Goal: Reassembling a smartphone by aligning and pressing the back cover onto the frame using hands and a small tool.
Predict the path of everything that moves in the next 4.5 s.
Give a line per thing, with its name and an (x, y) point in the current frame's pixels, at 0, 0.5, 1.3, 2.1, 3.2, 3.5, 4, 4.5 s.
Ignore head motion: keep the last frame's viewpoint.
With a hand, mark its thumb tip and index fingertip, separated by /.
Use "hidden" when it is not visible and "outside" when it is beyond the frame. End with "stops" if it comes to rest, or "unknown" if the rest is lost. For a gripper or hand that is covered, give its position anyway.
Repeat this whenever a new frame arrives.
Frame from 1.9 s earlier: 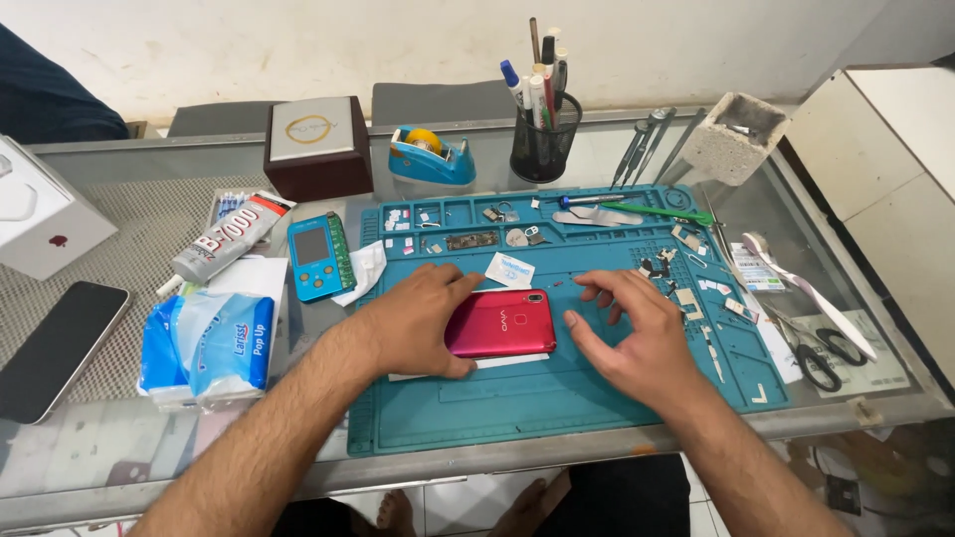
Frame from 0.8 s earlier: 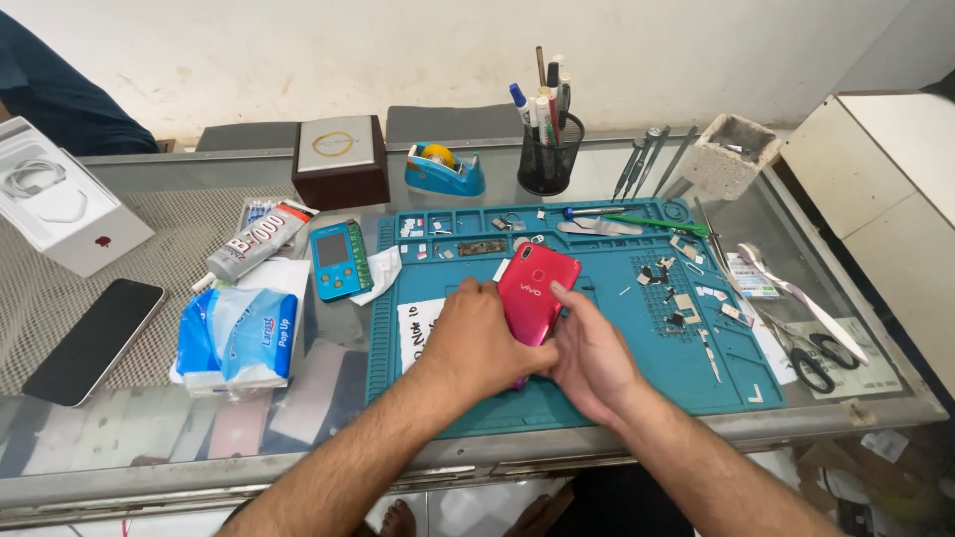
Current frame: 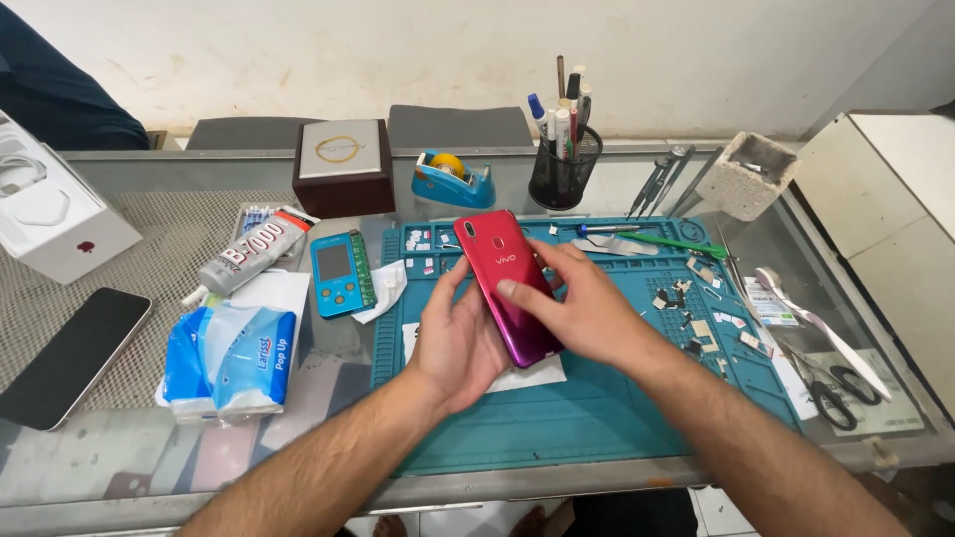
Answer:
left hand: (463, 258)/(529, 252) (502, 277)/(518, 249) (512, 288)/(493, 232) (516, 287)/(490, 226) (521, 284)/(492, 221) (512, 282)/(490, 223) (506, 262)/(499, 225) (502, 283)/(513, 270)
right hand: (502, 293)/(524, 244) (503, 326)/(522, 250) (517, 323)/(522, 230) (513, 323)/(517, 234) (527, 311)/(520, 230) (531, 308)/(523, 226) (519, 317)/(521, 234) (511, 320)/(515, 240)

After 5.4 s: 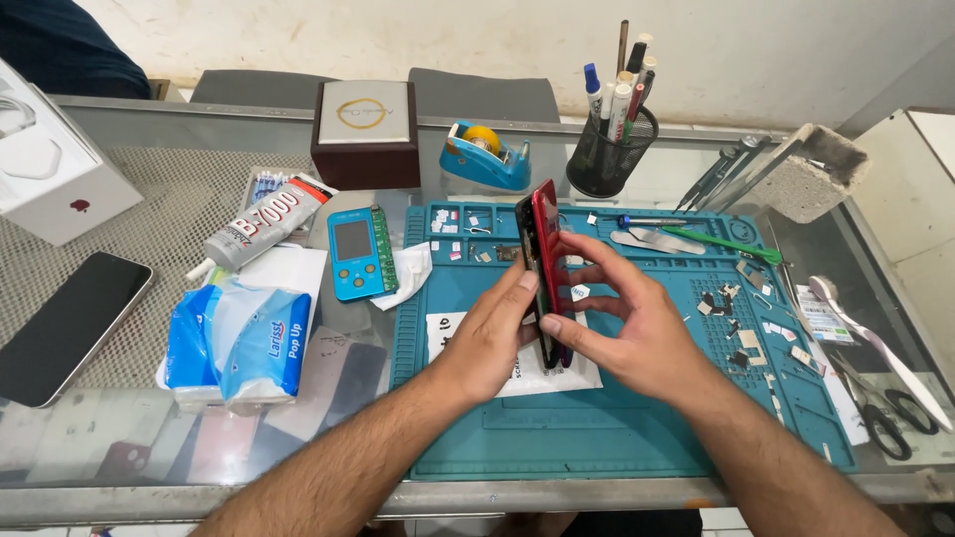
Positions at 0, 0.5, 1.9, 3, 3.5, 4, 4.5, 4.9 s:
red Vivo smartphone with loose back cover: (546, 274) (548, 274) (560, 300) (505, 364) (490, 361) (494, 359) stops
left hand: (548, 265)/(552, 236) (551, 263)/(538, 217) (565, 284)/(563, 257) (514, 345)/(521, 315) (491, 389)/(483, 299) (477, 423)/(481, 313) (470, 409)/(478, 320) (477, 370)/(475, 313)
right hand: (542, 326)/(558, 233) (543, 321)/(563, 229) (536, 346)/(574, 256) (532, 170)/(530, 139) (493, 183)/(506, 161) (505, 153)/(501, 153) (523, 179)/(522, 173) (556, 182)/(550, 167)

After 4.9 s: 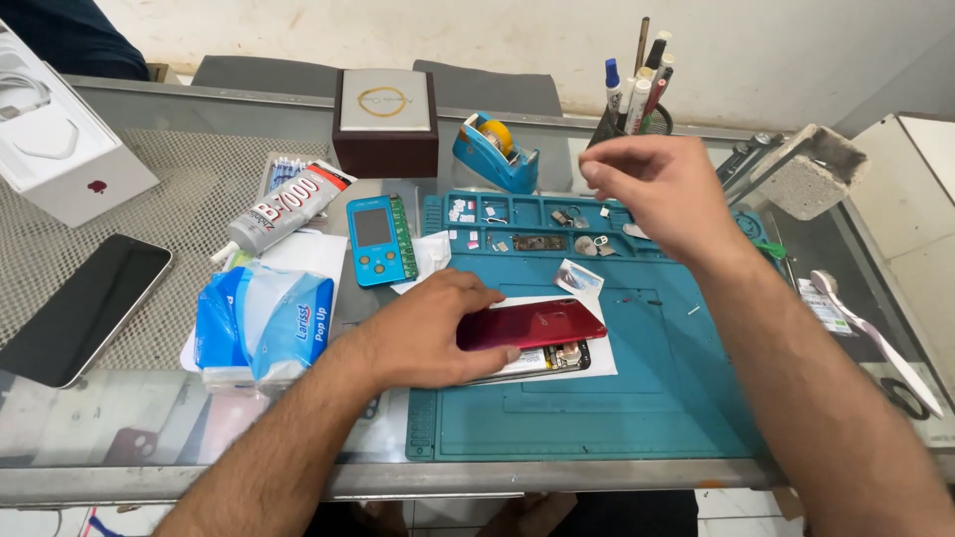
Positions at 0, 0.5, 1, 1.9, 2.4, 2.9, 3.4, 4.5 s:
left hand: (510, 353)/(502, 299) (515, 335)/(505, 301) (516, 331)/(502, 311) (508, 333)/(498, 305) (508, 330)/(498, 304) (505, 329)/(498, 305) stops
right hand: (587, 172)/(581, 157) (635, 363)/(669, 333) (557, 379)/(553, 372) (534, 360)/(520, 342) (523, 354)/(517, 337) (525, 349)/(512, 341) (524, 343)/(518, 334) (520, 331)/(515, 325)

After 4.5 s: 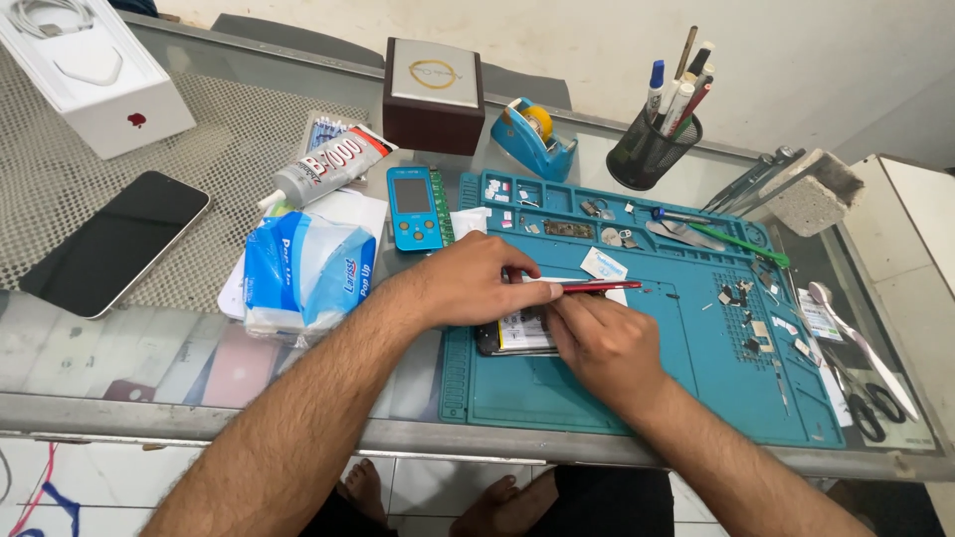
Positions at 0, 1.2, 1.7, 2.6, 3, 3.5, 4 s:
red Vivo smartphone with loose back cover: (546, 310) (546, 313) (547, 314) (555, 318) (555, 320) (615, 260) (650, 254)
left hand: (559, 291)/(538, 278) (554, 295)/(537, 279) (557, 295)/(540, 287) (544, 365)/(544, 271) (546, 376)/(532, 296) (634, 328)/(571, 247) (628, 195)/(633, 231)
right hand: (556, 309)/(553, 302) (540, 347)/(535, 320) (536, 357)/(525, 329) (670, 332)/(700, 299) (657, 338)/(672, 316) (634, 310)/(606, 273) (657, 224)/(632, 205)

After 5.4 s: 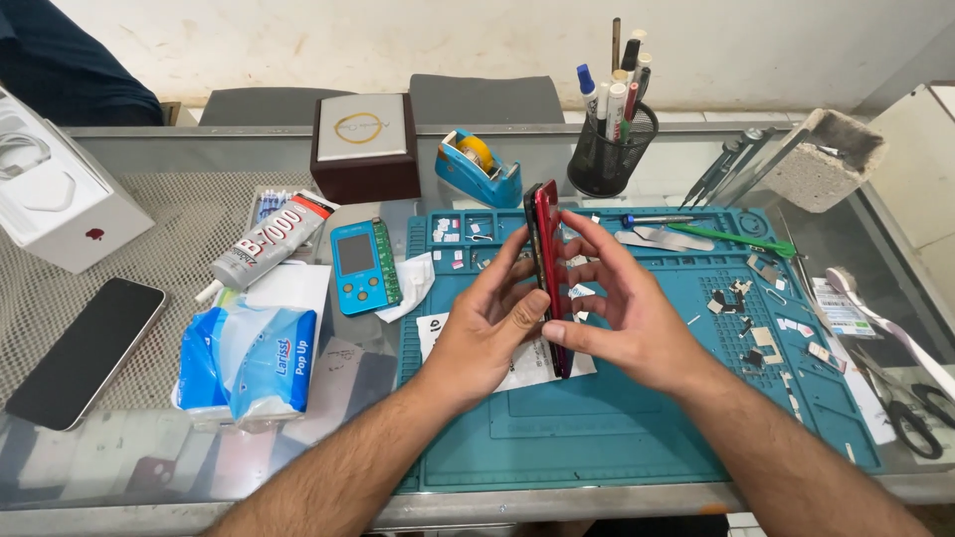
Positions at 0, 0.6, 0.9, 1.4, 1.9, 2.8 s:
red Vivo smartphone with loose back cover: (549, 277) (549, 278) (551, 279) (550, 283) (553, 285) (564, 292)
left hand: (550, 291)/(526, 222) (554, 292)/(527, 222) (553, 294)/(526, 223) (558, 304)/(530, 223) (562, 305)/(534, 223) (568, 319)/(543, 231)
right hand: (541, 332)/(564, 212) (541, 337)/(560, 215) (541, 338)/(559, 218) (544, 337)/(559, 216) (547, 333)/(569, 207) (555, 344)/(582, 205)

